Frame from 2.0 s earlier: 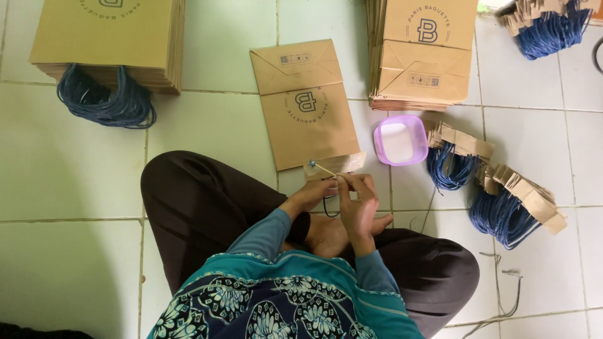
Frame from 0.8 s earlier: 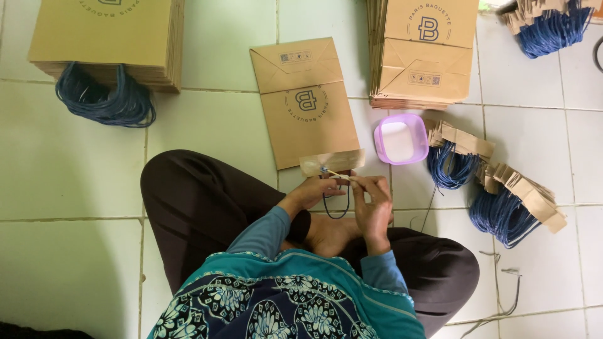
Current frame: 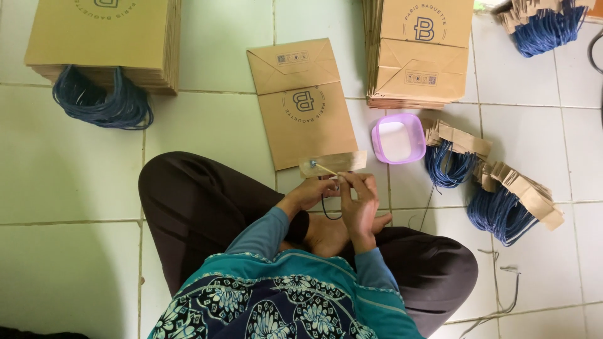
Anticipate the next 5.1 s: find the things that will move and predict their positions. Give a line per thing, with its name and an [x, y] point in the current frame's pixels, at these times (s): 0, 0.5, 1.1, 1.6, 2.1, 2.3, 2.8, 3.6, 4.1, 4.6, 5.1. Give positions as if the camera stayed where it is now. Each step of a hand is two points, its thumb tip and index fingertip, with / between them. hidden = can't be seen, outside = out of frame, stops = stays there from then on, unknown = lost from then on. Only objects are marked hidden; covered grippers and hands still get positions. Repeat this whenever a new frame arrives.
blue cord handle with paper strip: [333, 171] [332, 171] [332, 171] [329, 169] [385, 158] [403, 169] [327, 174] [319, 169] stops
thin glue stick with blue tip: [326, 169] [321, 168] [370, 165] [408, 154] stops
left hand: [338, 186]/[343, 167] [338, 183]/[340, 177] [336, 186]/[347, 158] [335, 183]/[345, 159] [339, 199]/[343, 184] [317, 166]/[312, 143] [313, 144]/[313, 141] [314, 152]/[313, 151] [314, 160]/[311, 159] [315, 157]/[312, 156] [315, 155]/[313, 154]
right hand: [342, 177]/[342, 175] [335, 177]/[334, 174] [386, 174]/[384, 173] [409, 164]/[409, 160] [401, 170]/[400, 171] [415, 178]/[414, 180] [347, 182]/[349, 181] [336, 164]/[337, 163] stops

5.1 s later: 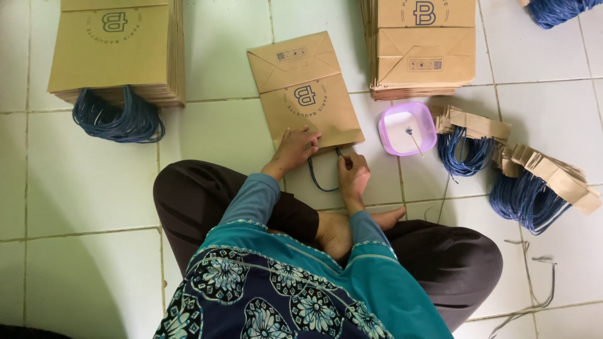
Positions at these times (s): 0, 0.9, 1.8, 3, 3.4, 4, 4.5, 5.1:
brown Paris Baguette paper bag: [305, 94] [305, 96] [304, 97] [305, 108] [304, 108] [303, 106] [303, 106] [306, 96]
blue cord handle with paper strip: [324, 161] [323, 162] [324, 163] [311, 131] [310, 131] [310, 132] [311, 133] [314, 136]
left hand: [319, 147]/[317, 147] [319, 149]/[316, 149] [309, 157]/[320, 150] [282, 142]/[289, 139] [279, 142]/[285, 142] [280, 142]/[285, 141] [280, 141]/[286, 143] [283, 137]/[293, 131]
right hand: [343, 158]/[344, 158] [341, 158]/[342, 154] [340, 158]/[341, 153] [331, 137]/[330, 136] [329, 138]/[329, 138] [329, 139]/[330, 137] [336, 138]/[339, 139] [336, 137]/[339, 135]

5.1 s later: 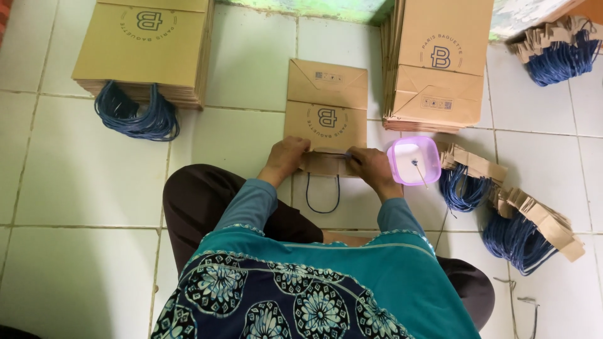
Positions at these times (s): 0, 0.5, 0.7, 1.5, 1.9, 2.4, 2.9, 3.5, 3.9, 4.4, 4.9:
blue cord handle with paper strip: [328, 156] [330, 174] [328, 183] hidden hidden hidden hidden hidden hidden hidden hidden
left hand: [298, 153]/[308, 148] [308, 162]/[308, 155] [304, 175]/[309, 153] [325, 154]/[328, 134] [326, 154]/[329, 135] [323, 169]/[328, 148] [327, 167]/[328, 147] [326, 162]/[329, 143] [325, 163]/[326, 142] [327, 163]/[327, 142] [328, 167]/[328, 146]
right hand: [349, 159]/[352, 158] [353, 157]/[346, 152] [355, 165]/[342, 148] [325, 163]/[329, 144] [324, 164]/[329, 145] [324, 163]/[330, 145] [331, 152]/[335, 135] [326, 154]/[334, 137] [324, 164]/[333, 148] [327, 171]/[331, 153] [329, 164]/[336, 148]

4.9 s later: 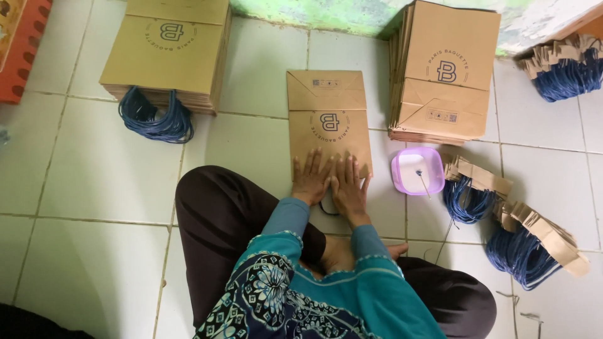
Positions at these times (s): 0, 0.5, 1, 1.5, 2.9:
left hand: [332, 178]/[333, 158] [330, 178]/[333, 158] [328, 174]/[331, 156] [331, 168]/[328, 150] [324, 172]/[316, 151]
right hand: [332, 176]/[340, 160] [330, 172]/[339, 156] [334, 166]/[342, 149] [332, 176]/[333, 159] [362, 170]/[364, 164]

